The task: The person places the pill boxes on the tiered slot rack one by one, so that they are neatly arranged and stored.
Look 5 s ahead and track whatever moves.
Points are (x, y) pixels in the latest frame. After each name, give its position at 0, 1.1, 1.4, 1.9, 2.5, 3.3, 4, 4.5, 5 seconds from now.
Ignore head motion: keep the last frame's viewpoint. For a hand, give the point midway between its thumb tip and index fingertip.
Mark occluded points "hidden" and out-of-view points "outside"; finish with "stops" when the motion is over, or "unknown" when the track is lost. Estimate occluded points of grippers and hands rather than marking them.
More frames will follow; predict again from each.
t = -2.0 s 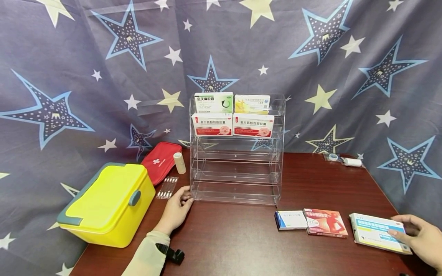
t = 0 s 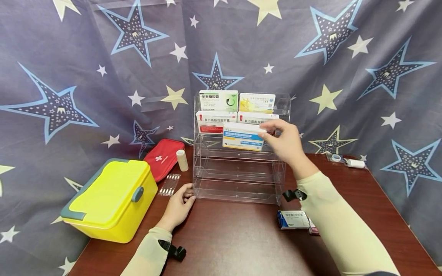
white pill box with blue and yellow stripes: (244, 136) (216, 144) stops
red pill box: (314, 229) (314, 229) (314, 229) (314, 229) (314, 229) (314, 229) (314, 229) (332, 221) (332, 222)
right hand: (255, 130) (224, 140) (224, 140) (225, 139) (226, 139) (236, 140) (318, 191) (334, 211) (334, 215)

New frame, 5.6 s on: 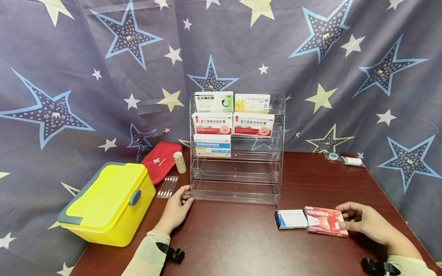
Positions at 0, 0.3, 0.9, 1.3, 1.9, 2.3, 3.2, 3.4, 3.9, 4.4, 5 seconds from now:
red pill box: (326, 221) (328, 218) (331, 215) (331, 213) (331, 212) (331, 187) (261, 131) (253, 134) (251, 142) (250, 147) (250, 148)
right hand: (332, 215) (337, 213) (341, 211) (342, 210) (342, 209) (343, 187) (274, 129) (266, 131) (261, 139) (260, 142) (261, 143)

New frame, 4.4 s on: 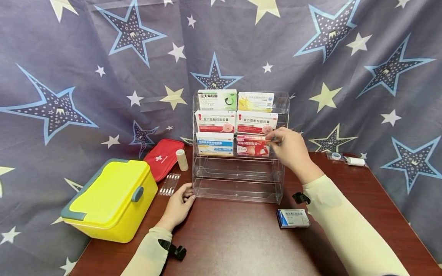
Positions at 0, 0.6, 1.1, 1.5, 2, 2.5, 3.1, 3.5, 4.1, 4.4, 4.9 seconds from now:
right hand: (263, 141) (264, 142) (263, 144) (265, 143) (277, 148) (296, 191) (300, 211) (298, 212) (300, 214) stops

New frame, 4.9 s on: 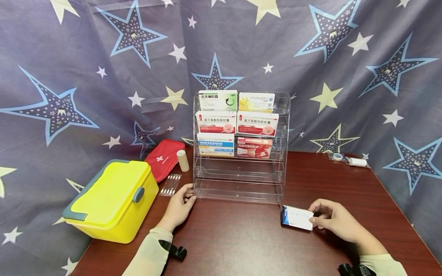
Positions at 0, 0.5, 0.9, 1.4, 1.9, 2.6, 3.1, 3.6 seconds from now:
small white and blue pill box: (298, 218) (298, 218) (300, 215) (279, 194) (234, 164) (215, 169) (214, 170) hidden
right hand: (304, 215) (304, 215) (306, 213) (287, 193) (240, 165) (220, 169) (219, 169) unknown

